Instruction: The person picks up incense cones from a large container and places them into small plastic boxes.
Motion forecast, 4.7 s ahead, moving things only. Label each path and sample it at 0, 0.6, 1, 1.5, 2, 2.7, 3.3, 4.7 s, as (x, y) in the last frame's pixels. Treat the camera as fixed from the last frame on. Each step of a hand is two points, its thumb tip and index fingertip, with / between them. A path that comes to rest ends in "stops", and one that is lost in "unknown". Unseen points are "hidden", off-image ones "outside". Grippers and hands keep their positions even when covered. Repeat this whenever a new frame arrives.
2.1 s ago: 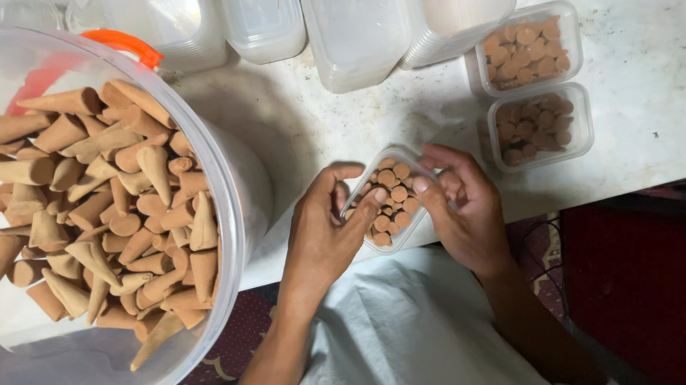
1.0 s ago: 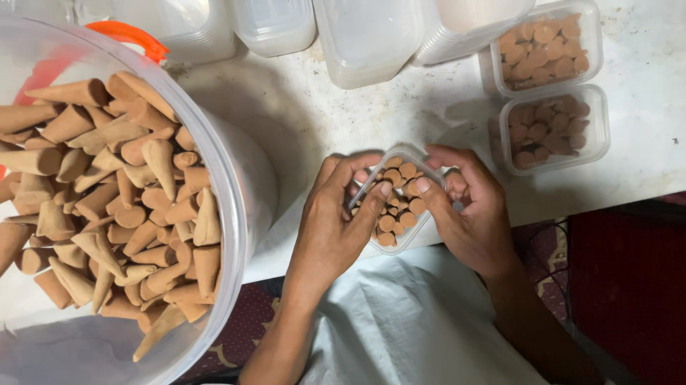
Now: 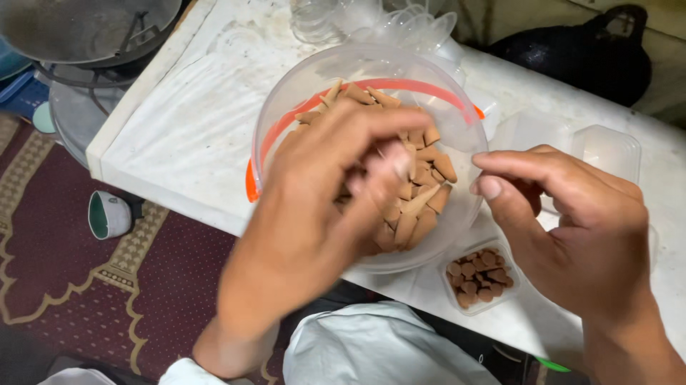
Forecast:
small clear plastic box of incense cones: (478, 277) (478, 277) (478, 277) (478, 277) (478, 277) (478, 277) (478, 277) (505, 278)
brown incense cone: hidden hidden hidden hidden hidden hidden (474, 201) (573, 280)
left hand: (402, 158)/(430, 125) (279, 94)/(323, 34) (267, 110)/(320, 37) (278, 129)/(332, 52) (322, 95)/(351, 70) (327, 146)/(373, 114) (474, 199)/(493, 164) (513, 245)/(526, 231)
right hand: (484, 177)/(478, 165) (386, 178)/(322, 178) (346, 213)/(317, 217) (365, 215)/(389, 216) (378, 186)/(365, 175) (377, 230)/(388, 245) (462, 228)/(475, 183) (581, 288)/(593, 284)

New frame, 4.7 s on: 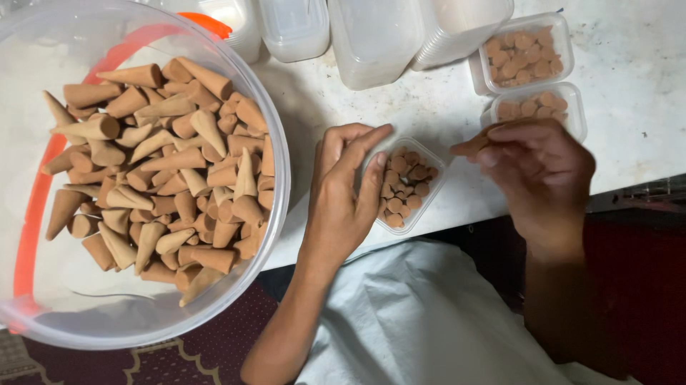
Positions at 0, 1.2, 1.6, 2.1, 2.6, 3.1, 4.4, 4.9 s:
small clear plastic box of incense cones: (404, 186) (386, 171) (387, 167) (389, 165) (389, 168) (394, 165) (388, 166) (386, 168)
left hand: (378, 158)/(390, 128) (357, 149)/(371, 140) (376, 169)/(397, 156) (379, 179)/(394, 151) (366, 160)/(376, 131) (374, 158)/(373, 127) (386, 207)/(375, 147) (379, 200)/(359, 131)
right hand: (480, 150)/(490, 138) (399, 169)/(394, 171) (396, 172)/(385, 170) (400, 173)/(390, 164) (406, 159)/(396, 140) (398, 157)/(399, 126) (399, 198)/(403, 141) (383, 210)/(384, 143)

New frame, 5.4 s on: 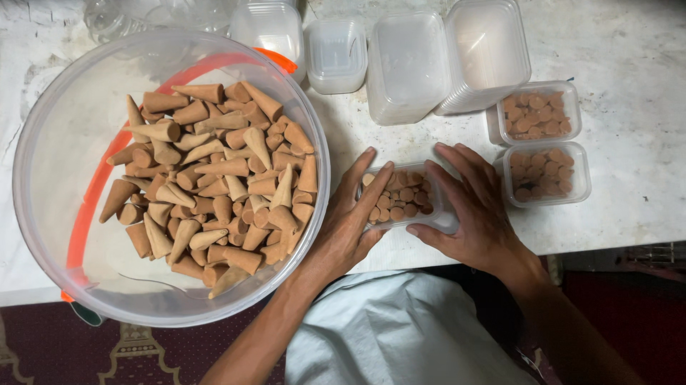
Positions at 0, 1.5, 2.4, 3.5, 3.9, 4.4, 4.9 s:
small clear plastic box of incense cones: (400, 197) (407, 196) (406, 194) (409, 202) (410, 202) (411, 167) (428, 186)
left hand: (388, 223)/(390, 164) (394, 200)/(367, 147) (389, 186)/(372, 155) (377, 195)/(388, 166) (409, 234)/(390, 166) (402, 189)/(381, 117) (429, 230)/(393, 141)
right hand: (408, 228)/(426, 165) (433, 176)/(435, 149) (441, 190)/(451, 152) (424, 194)/(437, 159) (453, 205)/(447, 167) (498, 186)/(465, 129) (469, 180)/(463, 128)

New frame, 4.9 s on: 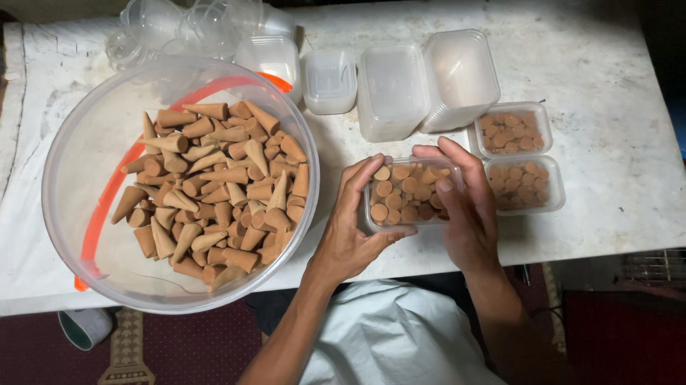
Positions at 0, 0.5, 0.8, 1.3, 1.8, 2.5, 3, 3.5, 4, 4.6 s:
small clear plastic box of incense cones: (412, 194) (391, 197) (395, 203) (400, 203) (399, 213) (394, 217) (389, 229) (393, 231) (401, 218) (397, 218)
left hand: (413, 233)/(379, 153) (388, 190)/(361, 141) (392, 192)/(380, 149) (370, 176)/(376, 147) (364, 192)/(356, 166) (358, 193)/(353, 171) (384, 215)/(380, 176) (374, 205)/(379, 181) (405, 246)/(375, 193) (390, 244)/(385, 201)
right hand: (445, 186)/(440, 141) (415, 195)/(414, 153) (426, 196)/(413, 166) (428, 199)/(417, 175) (432, 204)/(432, 184) (427, 212)/(427, 191) (410, 223)/(407, 202) (418, 211)/(413, 197) (439, 207)/(443, 197) (422, 211)/(413, 205)

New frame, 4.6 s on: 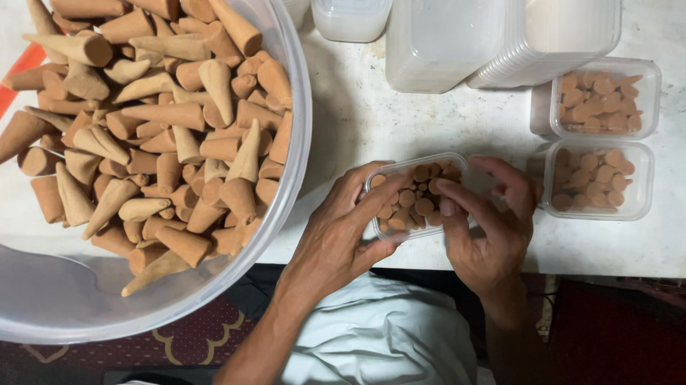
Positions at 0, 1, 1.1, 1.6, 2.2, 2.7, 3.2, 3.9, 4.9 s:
left hand: (402, 234)/(406, 176) (386, 220)/(385, 156) (383, 222)/(386, 158) (399, 228)/(380, 156) (398, 229)/(389, 176) (395, 226)/(387, 163) (378, 305)/(360, 199) outside (436, 333)/(465, 311)
right hand: (451, 194)/(442, 185) (457, 184)/(458, 151) (454, 183)/(457, 150) (465, 210)/(474, 169) (468, 207)/(475, 177) (465, 194)/(464, 156) (491, 151)/(507, 104) (58, 99)/(48, 78) (532, 167)/(520, 141)

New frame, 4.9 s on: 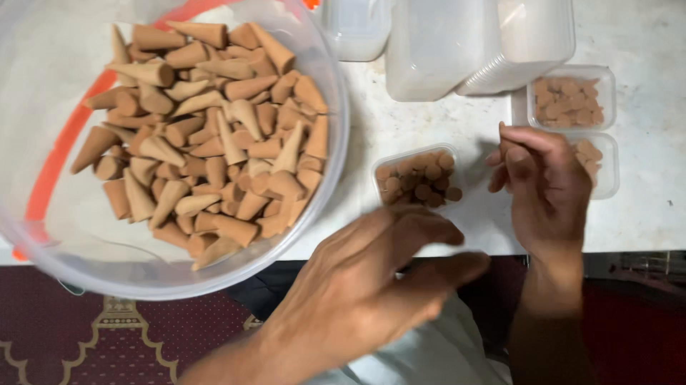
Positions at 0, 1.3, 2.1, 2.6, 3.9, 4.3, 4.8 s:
brown incense cone: (504, 133) (481, 172) (439, 187) hidden hidden hidden hidden
left hand: (456, 276)/(477, 252) (441, 207)/(426, 189) (441, 209)/(431, 188) (437, 212)/(425, 176) (429, 185)/(422, 145) (419, 164)/(418, 139) (413, 157)/(423, 139)
right hand: (518, 153)/(506, 133) (480, 192)/(496, 155) (447, 188)/(441, 177) (446, 193)/(431, 178) (447, 180)/(457, 148) (454, 174)/(460, 148) (448, 169)/(449, 145)

